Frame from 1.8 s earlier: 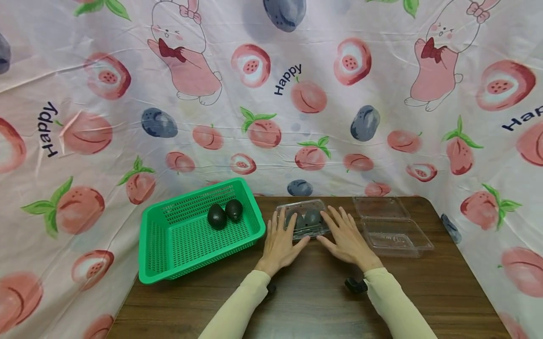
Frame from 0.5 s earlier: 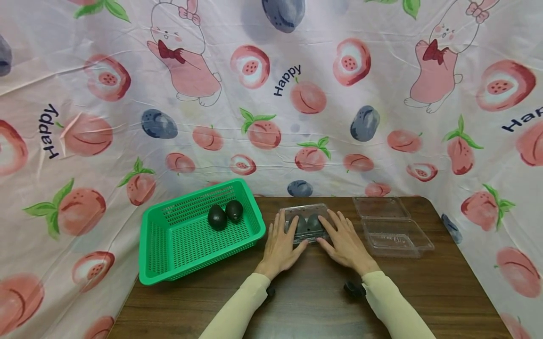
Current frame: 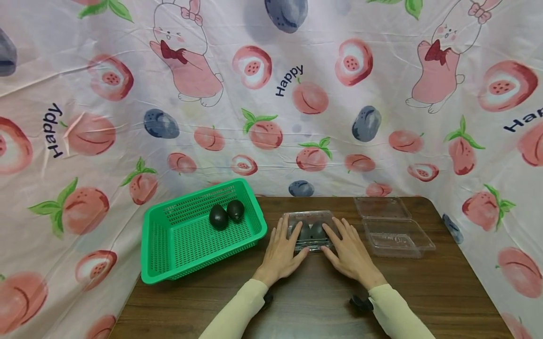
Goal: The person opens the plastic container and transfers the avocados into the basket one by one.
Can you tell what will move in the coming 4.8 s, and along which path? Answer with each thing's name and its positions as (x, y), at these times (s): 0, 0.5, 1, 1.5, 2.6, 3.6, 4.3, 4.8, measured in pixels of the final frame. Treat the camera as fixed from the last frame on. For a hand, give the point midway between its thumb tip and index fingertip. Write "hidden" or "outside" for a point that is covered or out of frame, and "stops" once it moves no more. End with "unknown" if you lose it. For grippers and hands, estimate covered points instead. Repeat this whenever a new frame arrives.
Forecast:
clear plastic clamshell container: (310, 231) (311, 239) (312, 246) (312, 253) (313, 268) stops
dark avocado: (301, 232) (302, 239) (304, 246) (302, 253) (302, 268) stops
dark avocado: (318, 231) (319, 239) (321, 246) (322, 253) (323, 269) stops
right hand: (313, 235) (314, 243) (316, 253) (316, 261) (316, 276) (310, 271) stops

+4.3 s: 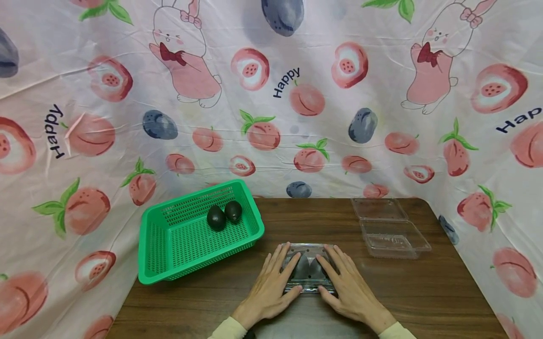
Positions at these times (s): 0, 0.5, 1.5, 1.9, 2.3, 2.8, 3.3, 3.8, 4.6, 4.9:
left hand: (291, 268) (291, 267) (292, 264) (292, 261) (292, 262) (293, 267) (293, 266) (288, 259) (286, 258) (286, 253)
right hand: (309, 270) (308, 268) (307, 268) (308, 267) (308, 267) (309, 270) (309, 265) (313, 255) (326, 250) (329, 254)

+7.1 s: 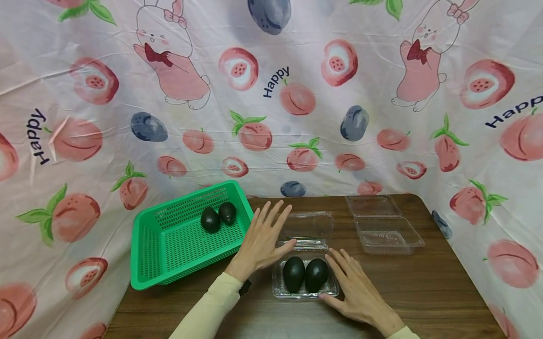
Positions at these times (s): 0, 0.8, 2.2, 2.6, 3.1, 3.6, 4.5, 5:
left hand: (284, 222) (283, 215) (285, 212) (283, 216) (286, 225) (288, 235) (292, 261) (295, 271)

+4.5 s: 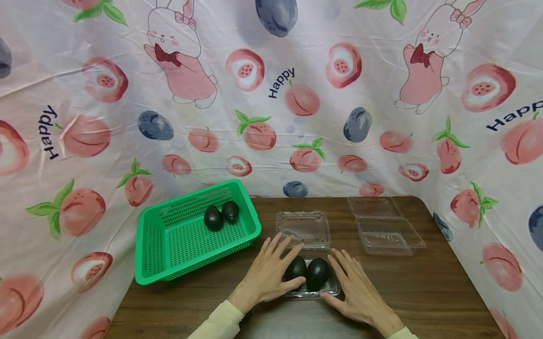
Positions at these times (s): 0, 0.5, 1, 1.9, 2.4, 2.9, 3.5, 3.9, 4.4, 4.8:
dark avocado: (295, 273) (295, 273) (295, 273) (295, 273) (296, 272) (296, 272) (296, 272) (296, 270) (296, 262) (296, 258)

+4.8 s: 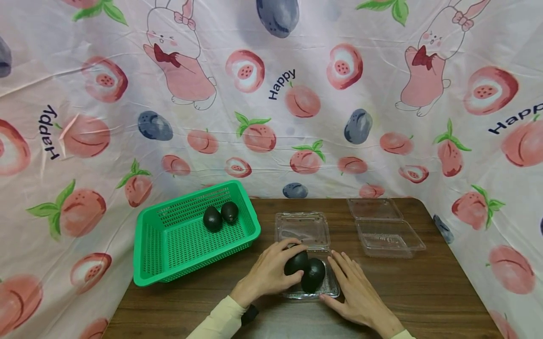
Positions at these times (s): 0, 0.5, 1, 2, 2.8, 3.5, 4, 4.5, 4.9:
dark avocado: (295, 261) (293, 256) (288, 251) (267, 234) (237, 219) (219, 213) (209, 210) (201, 210) (195, 212)
left hand: (296, 258) (295, 254) (289, 247) (267, 231) (238, 218) (217, 207) (208, 204) (199, 202) (194, 205)

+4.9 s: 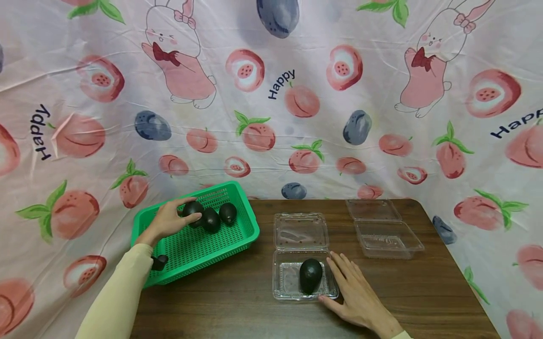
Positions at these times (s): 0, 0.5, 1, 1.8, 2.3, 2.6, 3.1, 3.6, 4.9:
dark avocado: (193, 213) (189, 217) (188, 220) (189, 223) stops
left hand: (192, 206) (187, 210) (186, 215) (187, 217) (188, 217) (189, 218) (188, 216) (189, 213) (208, 199)

